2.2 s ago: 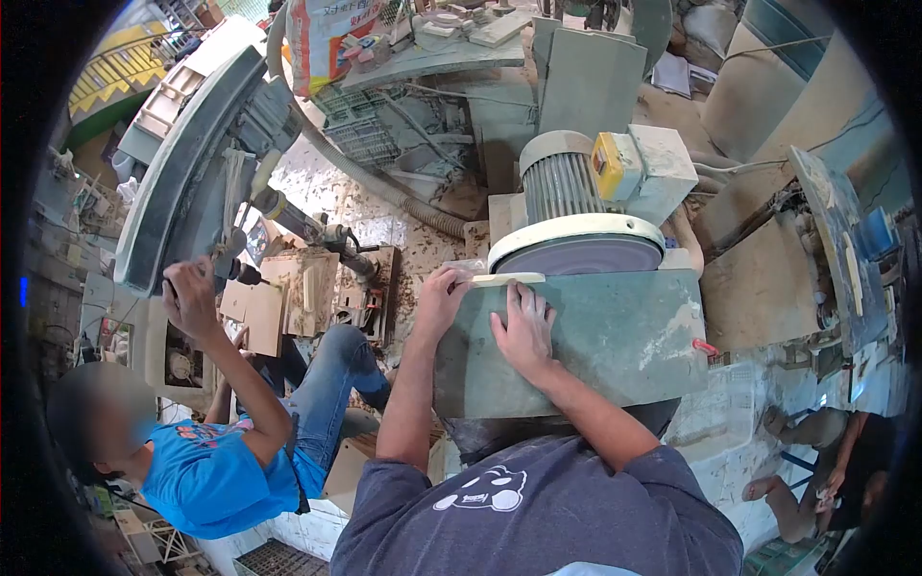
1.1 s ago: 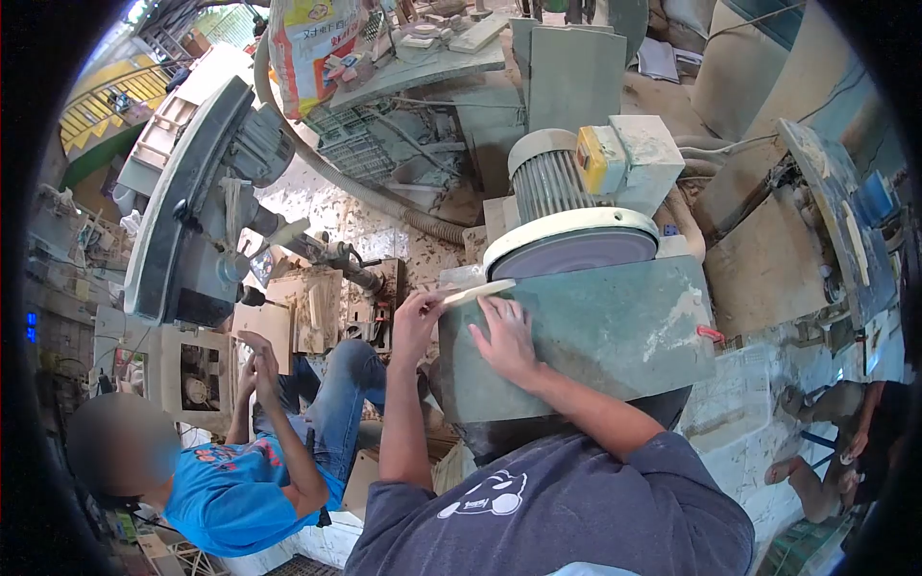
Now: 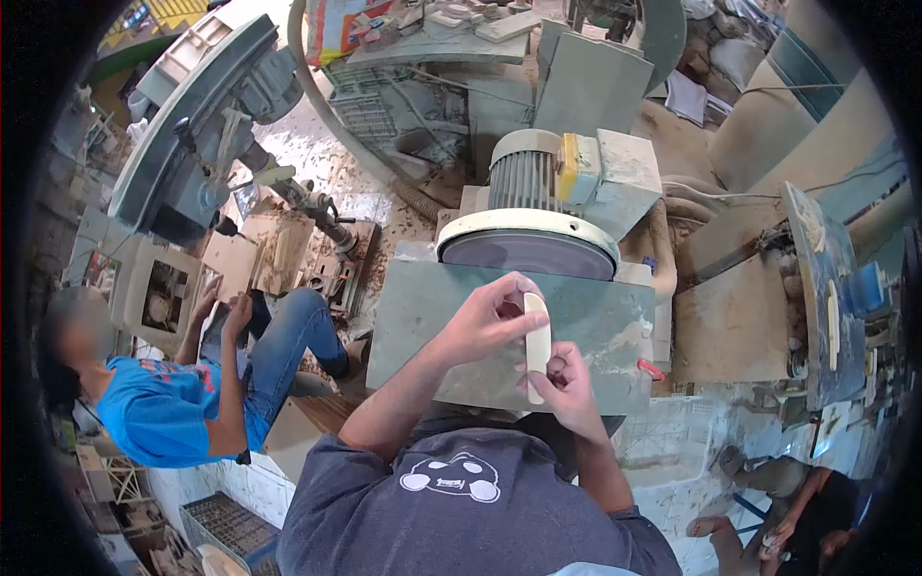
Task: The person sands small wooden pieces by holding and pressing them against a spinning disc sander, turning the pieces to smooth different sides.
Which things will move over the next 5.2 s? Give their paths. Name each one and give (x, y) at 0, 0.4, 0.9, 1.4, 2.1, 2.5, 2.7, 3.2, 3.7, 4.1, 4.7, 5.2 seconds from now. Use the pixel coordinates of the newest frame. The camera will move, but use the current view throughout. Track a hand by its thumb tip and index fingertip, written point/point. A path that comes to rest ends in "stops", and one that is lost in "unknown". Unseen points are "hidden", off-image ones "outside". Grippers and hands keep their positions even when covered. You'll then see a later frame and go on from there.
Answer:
pale knife-shaped wooden piece: (537, 346) (560, 348) (605, 290) (598, 283) (601, 283) (607, 284) (610, 285) (617, 299) (601, 339) (598, 330) (597, 283) (600, 282)
left hand: (539, 315)/(538, 305) (501, 264)/(513, 292) (531, 335)/(531, 329) (532, 332)/(528, 328) (532, 333)/(528, 328) (532, 334)/(528, 330) (532, 333)/(528, 330) (538, 333)/(537, 324) (562, 337)/(570, 316) (558, 332)/(566, 311) (541, 335)/(545, 328) (541, 336)/(544, 328)
right hand: (531, 376)/(538, 354) (568, 375)/(567, 355) (627, 300)/(627, 291) (624, 288)/(623, 280) (623, 288)/(625, 280) (628, 291)/(631, 283) (630, 292)/(634, 284) (641, 314)/(644, 304) (632, 356)/(639, 348) (630, 346)/(635, 331) (622, 289)/(622, 281) (624, 288)/(625, 281)

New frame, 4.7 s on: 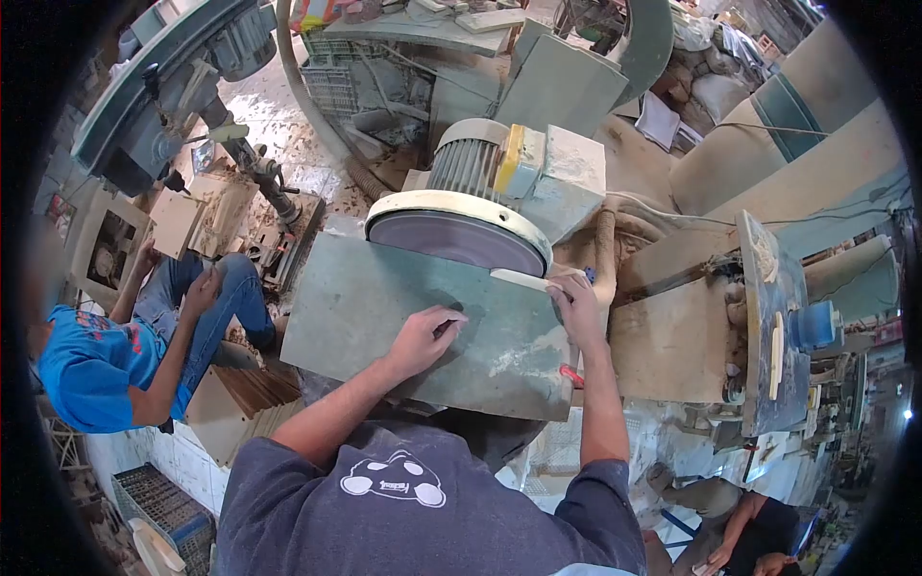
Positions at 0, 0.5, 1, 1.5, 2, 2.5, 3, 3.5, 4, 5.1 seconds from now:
pale knife-shaped wooden piece: (526, 281) (530, 280) (542, 283) (505, 322) (456, 358) (597, 344) (550, 428) (526, 464) (530, 453) hidden
left hand: (458, 327)/(464, 320) (458, 327)/(463, 320) (458, 328)/(462, 320) (468, 329)/(478, 310) (429, 316)/(445, 336) (417, 336)/(422, 360) (432, 357)/(433, 361) (432, 356)/(430, 362) (431, 354)/(431, 360) (435, 361)/(430, 364)
right hand: (551, 290)/(553, 282) (554, 290)/(557, 283) (567, 296)/(570, 291) (539, 346)/(544, 341) (463, 381)/(471, 360) (578, 376)/(586, 361) (580, 455)/(579, 453) (522, 474)/(510, 476) (519, 461)/(539, 467) (774, 387)/(789, 387)

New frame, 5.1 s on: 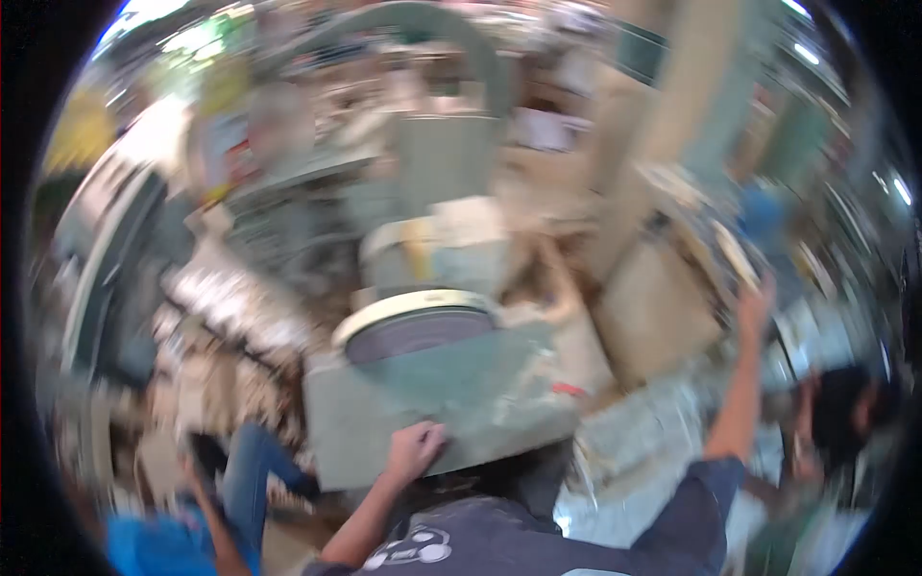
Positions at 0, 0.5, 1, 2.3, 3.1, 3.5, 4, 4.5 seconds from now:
pale knife-shaped wooden piece: (738, 259) (652, 310) (526, 370) (396, 410) (399, 403) (403, 393) (370, 410) (368, 420)

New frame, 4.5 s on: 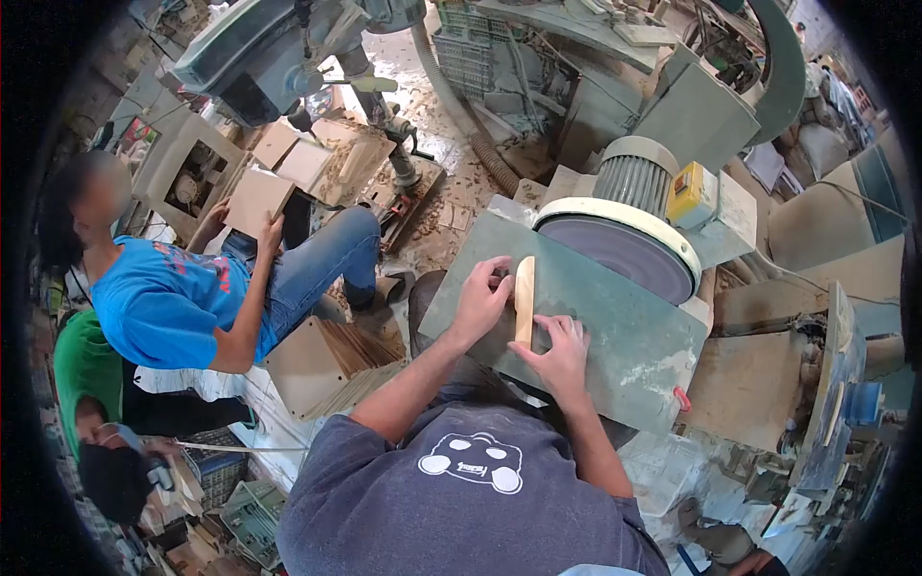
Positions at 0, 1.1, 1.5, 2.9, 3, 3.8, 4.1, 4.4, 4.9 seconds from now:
pale knife-shaped wooden piece: (524, 302) (580, 285) (589, 277) (581, 256) (579, 254) (542, 241) (540, 284) (561, 320) (567, 332)
left hand: (509, 278)/(507, 260) (541, 275)/(539, 266) (547, 274)/(546, 258) (544, 260)/(545, 242) (539, 255)/(540, 236) (500, 236)/(500, 220) (495, 291)/(499, 279) (538, 365)/(551, 350) (560, 300)/(561, 270)
right hand: (515, 348)/(538, 318) (625, 306)/(621, 304) (625, 307)/(629, 296) (613, 294)/(624, 277) (607, 292)/(619, 275) (576, 279)/(585, 262) (584, 296)/(587, 285) (575, 321)/(571, 297) (572, 332)/(566, 306)

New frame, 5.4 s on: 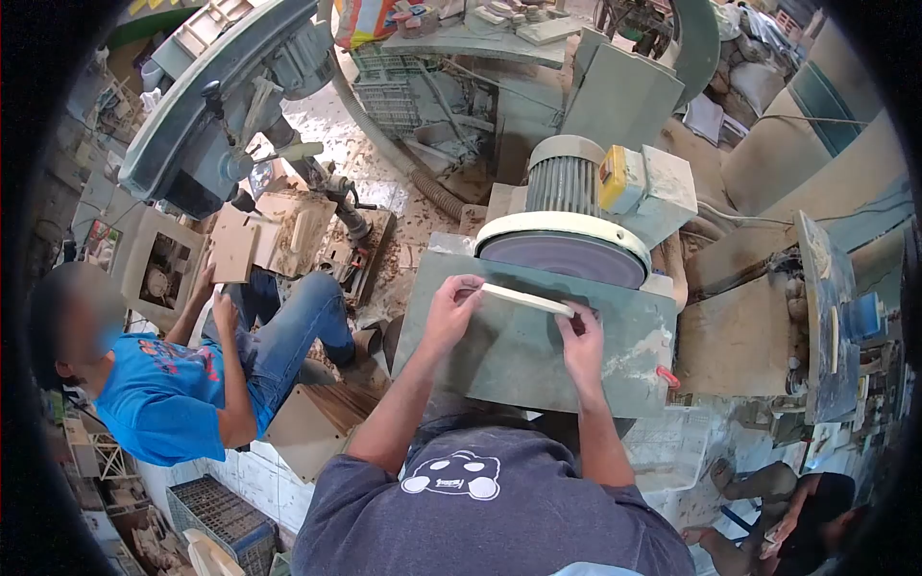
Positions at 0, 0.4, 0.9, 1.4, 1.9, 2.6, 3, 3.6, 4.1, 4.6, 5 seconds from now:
pale knife-shaped wooden piece: (527, 300) (533, 286) (541, 272) (518, 268) (490, 305) (509, 305) (484, 272) (477, 264) (475, 264) (473, 264) (484, 289)
left hand: (481, 291)/(482, 282) (491, 290)/(490, 278) (497, 282)/(497, 266) (477, 279)/(475, 263) (494, 319)/(488, 282) (489, 320)/(489, 294) (462, 283)/(468, 260) (458, 273)/(466, 251) (456, 270)/(464, 251) (448, 271)/(456, 252) (477, 315)/(472, 293)
right hand: (559, 318)/(567, 306) (567, 312)/(576, 296) (573, 303)/(583, 284) (554, 299)/(566, 277) (503, 358)/(513, 348) (544, 304)/(547, 290) (495, 309)/(503, 279) (488, 300)/(496, 273) (485, 300)/(494, 271) (479, 299)/(489, 271) (480, 293)/(496, 279)

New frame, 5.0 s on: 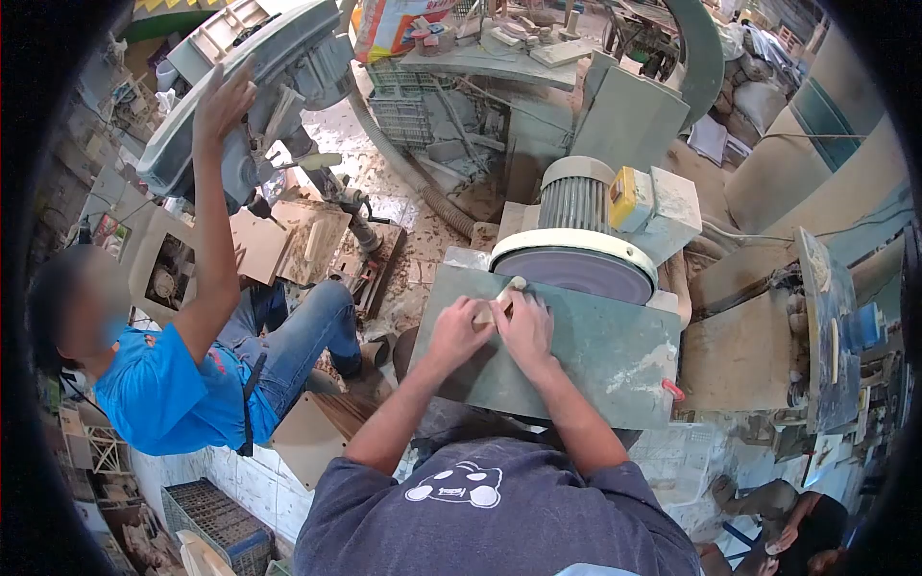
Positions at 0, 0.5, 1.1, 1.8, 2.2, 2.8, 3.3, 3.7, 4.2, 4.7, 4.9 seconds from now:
pale knife-shaped wooden piece: (498, 302) (524, 316) (544, 304) (511, 313) (532, 302) (545, 302) stops
left hand: (491, 327)/(486, 305) (511, 334)/(506, 316) (512, 328)/(509, 317) (490, 293)/(487, 279) (489, 287)/(486, 278) (514, 301)/(508, 296) (512, 305)/(510, 297) stops
right hand: (495, 305)/(510, 293) (519, 306)/(529, 300) (539, 306)/(551, 305) (525, 340)/(536, 325) (573, 328)/(579, 322) (583, 325)/(588, 309) stops

